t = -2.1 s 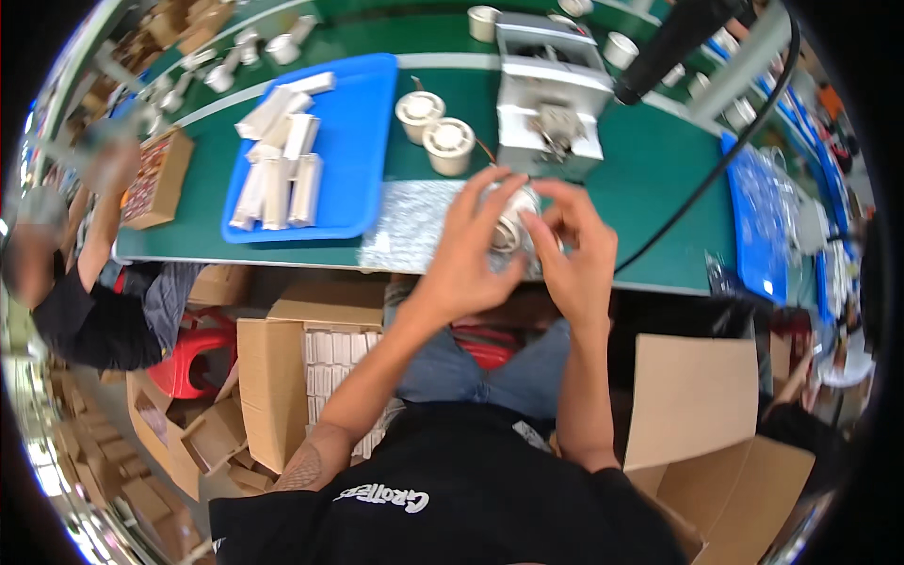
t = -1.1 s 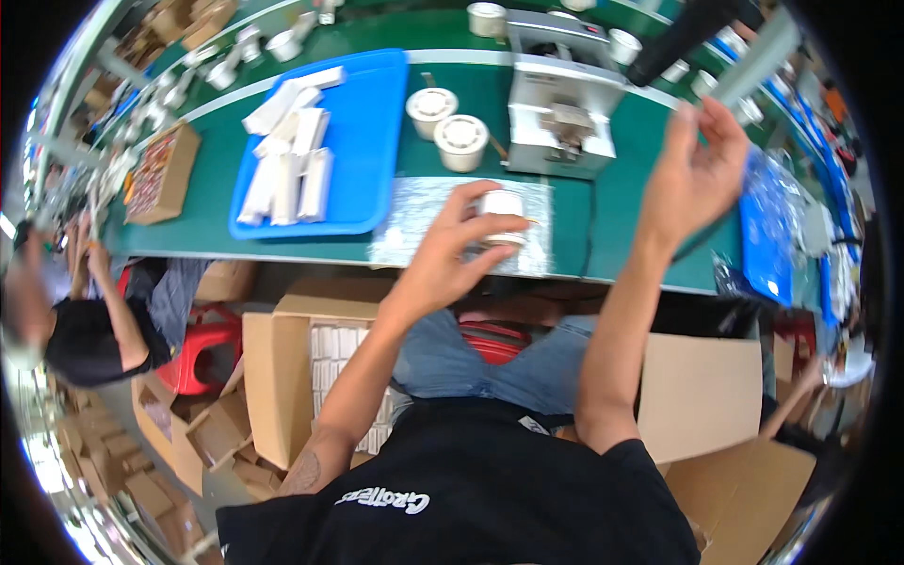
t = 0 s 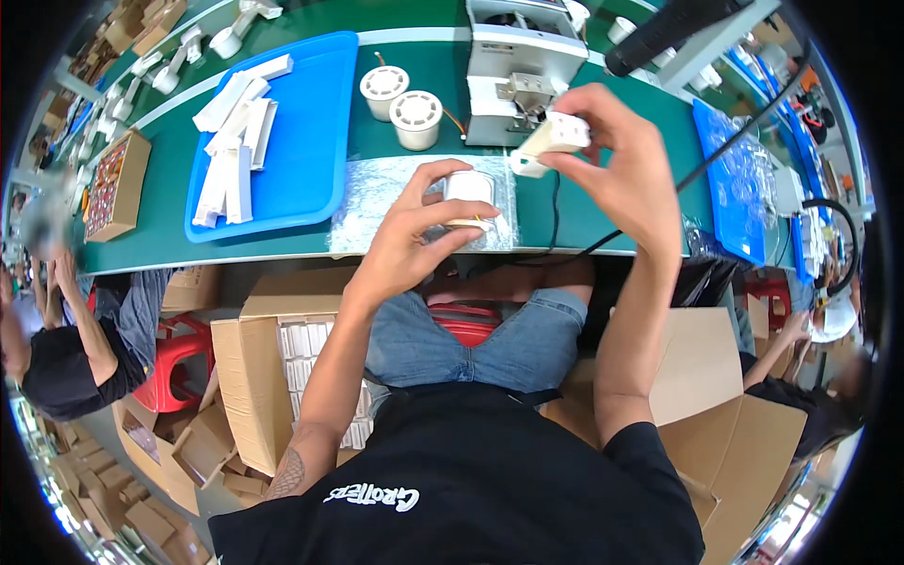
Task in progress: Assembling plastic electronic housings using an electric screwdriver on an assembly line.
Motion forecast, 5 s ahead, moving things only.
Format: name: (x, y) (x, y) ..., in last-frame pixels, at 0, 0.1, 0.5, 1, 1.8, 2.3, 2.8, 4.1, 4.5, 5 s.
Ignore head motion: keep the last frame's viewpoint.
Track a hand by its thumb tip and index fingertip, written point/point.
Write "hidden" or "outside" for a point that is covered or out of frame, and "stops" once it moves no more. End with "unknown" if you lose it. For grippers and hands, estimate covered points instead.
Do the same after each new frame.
black electric screwdriver: (667, 31) (667, 31) (667, 31) (667, 31) (667, 31) (667, 31) (658, 54) (604, 37) (625, 79) (602, 77)
white cylindrical fan head: (469, 198) (469, 198) (464, 190) (462, 198) (462, 204) (469, 202) (467, 202) (473, 180) (480, 177) (484, 177)
white plastic fan handle: (548, 144) (532, 151) (553, 167) (519, 180) (496, 184) (502, 173) (508, 176) (472, 139) (490, 132) (501, 135)
left hand: (474, 241)/(492, 215) (473, 237)/(491, 214) (479, 216)/(484, 201) (480, 225)/(476, 168) (480, 230)/(473, 161) (487, 227)/(478, 167) (487, 224)/(481, 168) (494, 202)/(473, 150) (499, 198)/(475, 148) (502, 198)/(479, 144)
right hand: (548, 158)/(554, 115) (527, 162)/(533, 125) (546, 190)/(582, 116) (520, 204)/(511, 150) (523, 206)/(465, 198) (516, 198)/(480, 144) (666, 14)/(672, 6) outside outside outside

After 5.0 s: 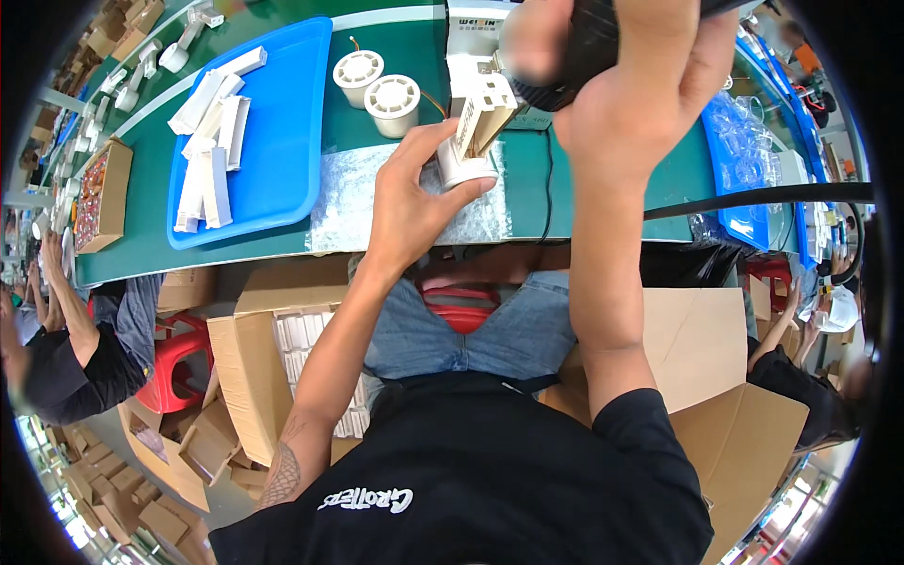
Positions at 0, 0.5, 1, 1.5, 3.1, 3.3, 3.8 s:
black electric screwdriver: (586, 49) (592, 6) (667, 67) (609, 68) (629, 59) (567, 55) (524, 56)

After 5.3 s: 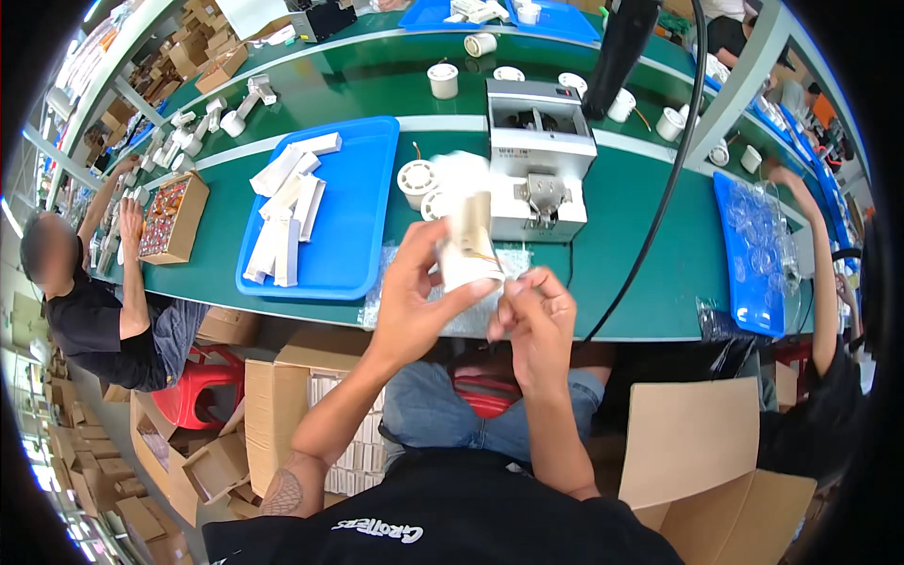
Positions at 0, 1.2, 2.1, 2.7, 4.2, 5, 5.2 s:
black electric screwdriver: (621, 54) (621, 54) (621, 54) (621, 54) (698, 142) (655, 182) (657, 159)
white cylindrical fan head: (469, 266) (227, 137) stops
white plastic fan handle: (468, 205) (247, 112) stops
white cylindrical fan head: (444, 81) (440, 67) (455, 298) (477, 306) (501, 285) stops
white plastic fan handle: hidden hidden (512, 188) (540, 257) (519, 247) (519, 252) (522, 263)
left hand: (478, 280)/(454, 214) (448, 71)/(446, 54) (469, 298)/(477, 284) (498, 298)/(501, 269) (513, 302)/(503, 252) stops
right hand: (516, 283)/(523, 292) (507, 261)/(511, 250) (501, 185)/(523, 154) (513, 258)/(566, 216) (710, 118)/(691, 93) (686, 157)/(706, 123) (574, 264)/(602, 213)

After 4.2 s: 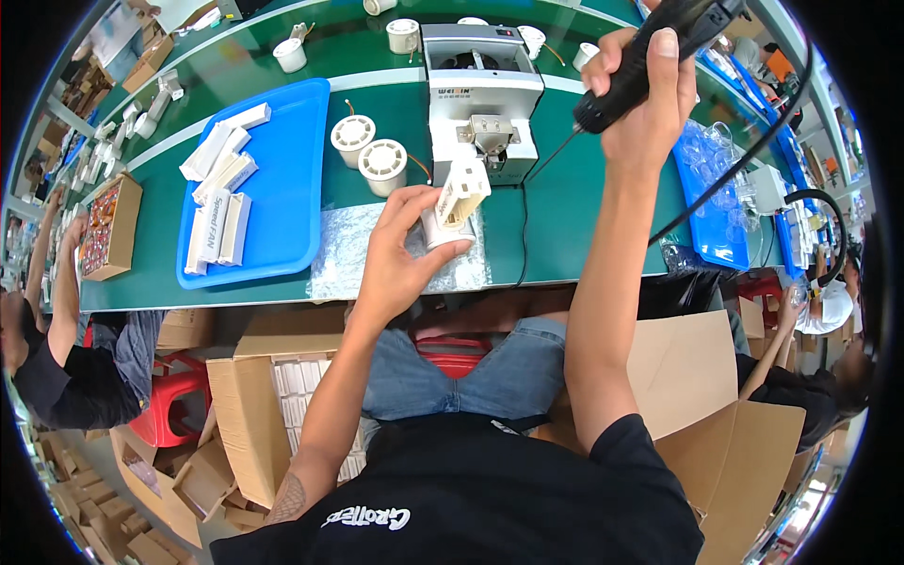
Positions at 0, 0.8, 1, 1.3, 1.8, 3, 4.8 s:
black electric screwdriver: (653, 59) (610, 99) (610, 74) (610, 74) (610, 74) (636, 69) (560, 67)
right hand: (663, 38)/(640, 17) (642, 72)/(659, 42) (527, 193)/(553, 135) (445, 235)/(443, 184) (449, 226)/(443, 182) (687, 43)/(610, 3) outside

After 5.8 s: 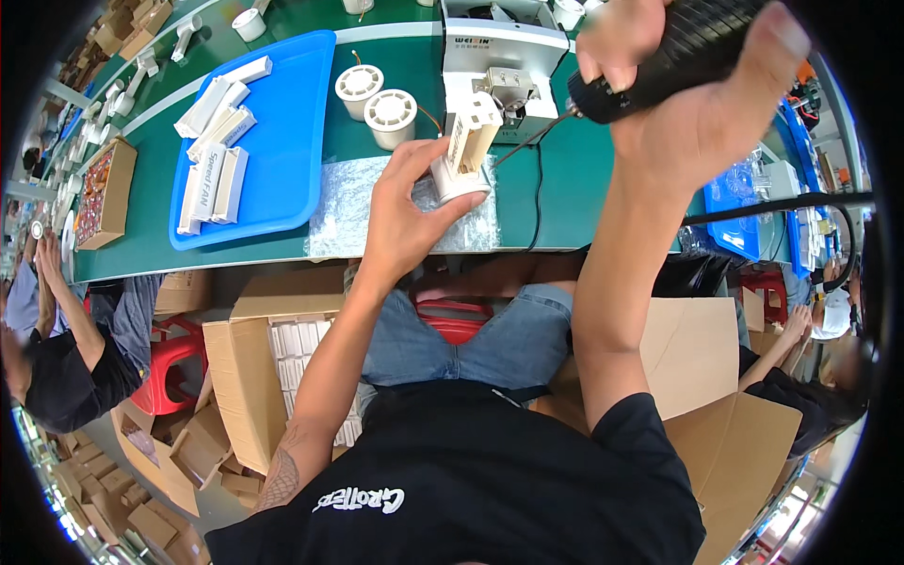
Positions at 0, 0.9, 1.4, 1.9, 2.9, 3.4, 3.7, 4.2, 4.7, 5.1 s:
black electric screwdriver: (681, 54) (579, 50) (692, 51) (757, 31) (588, 59) (550, 60) (523, 59) (585, 15) (639, 57) (553, 56)

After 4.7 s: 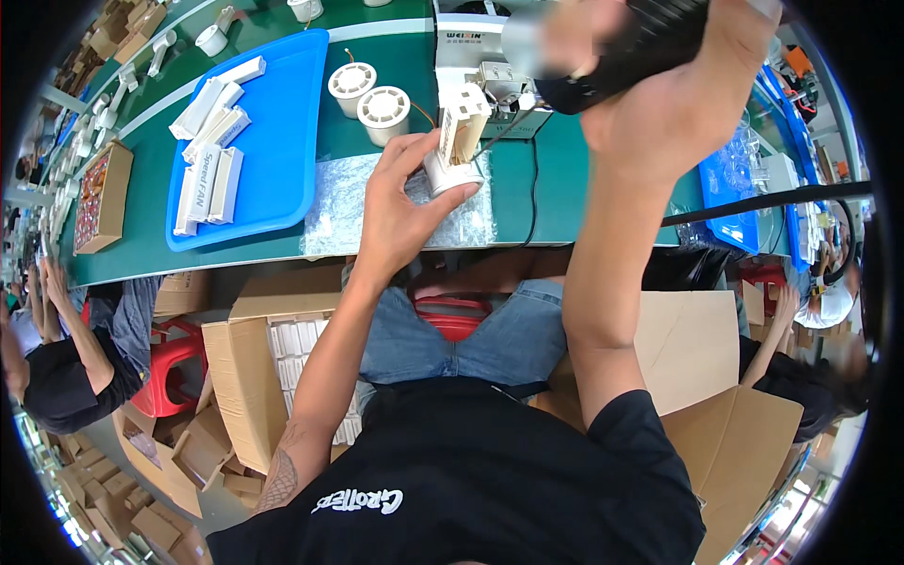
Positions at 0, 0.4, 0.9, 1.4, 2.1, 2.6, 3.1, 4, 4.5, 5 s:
black electric screwdriver: (636, 49) (549, 49) (519, 54) (724, 64) (660, 2) stops
white cylindrical fan head: (452, 172) (454, 173) (454, 172) (451, 174) (372, 152) (226, 29) (210, 40) stops
white plastic fan handle: (462, 124) (467, 125) (467, 124) (454, 119) (393, 76) (235, 5) (231, 10) (223, 20) stops
white cylindrical fan head: (305, 7) (305, 7) (305, 7) (305, 7) (305, 7) (305, 7) outside (395, 186) (431, 179) (430, 171)
white plastic fan handle: (203, 182) (203, 182) (203, 182) (203, 182) (203, 182) (203, 182) (203, 182) (450, 103) (488, 109) (464, 134)
left hand: (471, 191)/(444, 136) (473, 190)/(444, 137) (474, 191)/(447, 136) (471, 187)/(439, 137) (395, 155)/(366, 99) (236, 17)/(233, 27) outside (377, 180)/(400, 182) (457, 165)/(464, 155) (457, 200)/(441, 125)

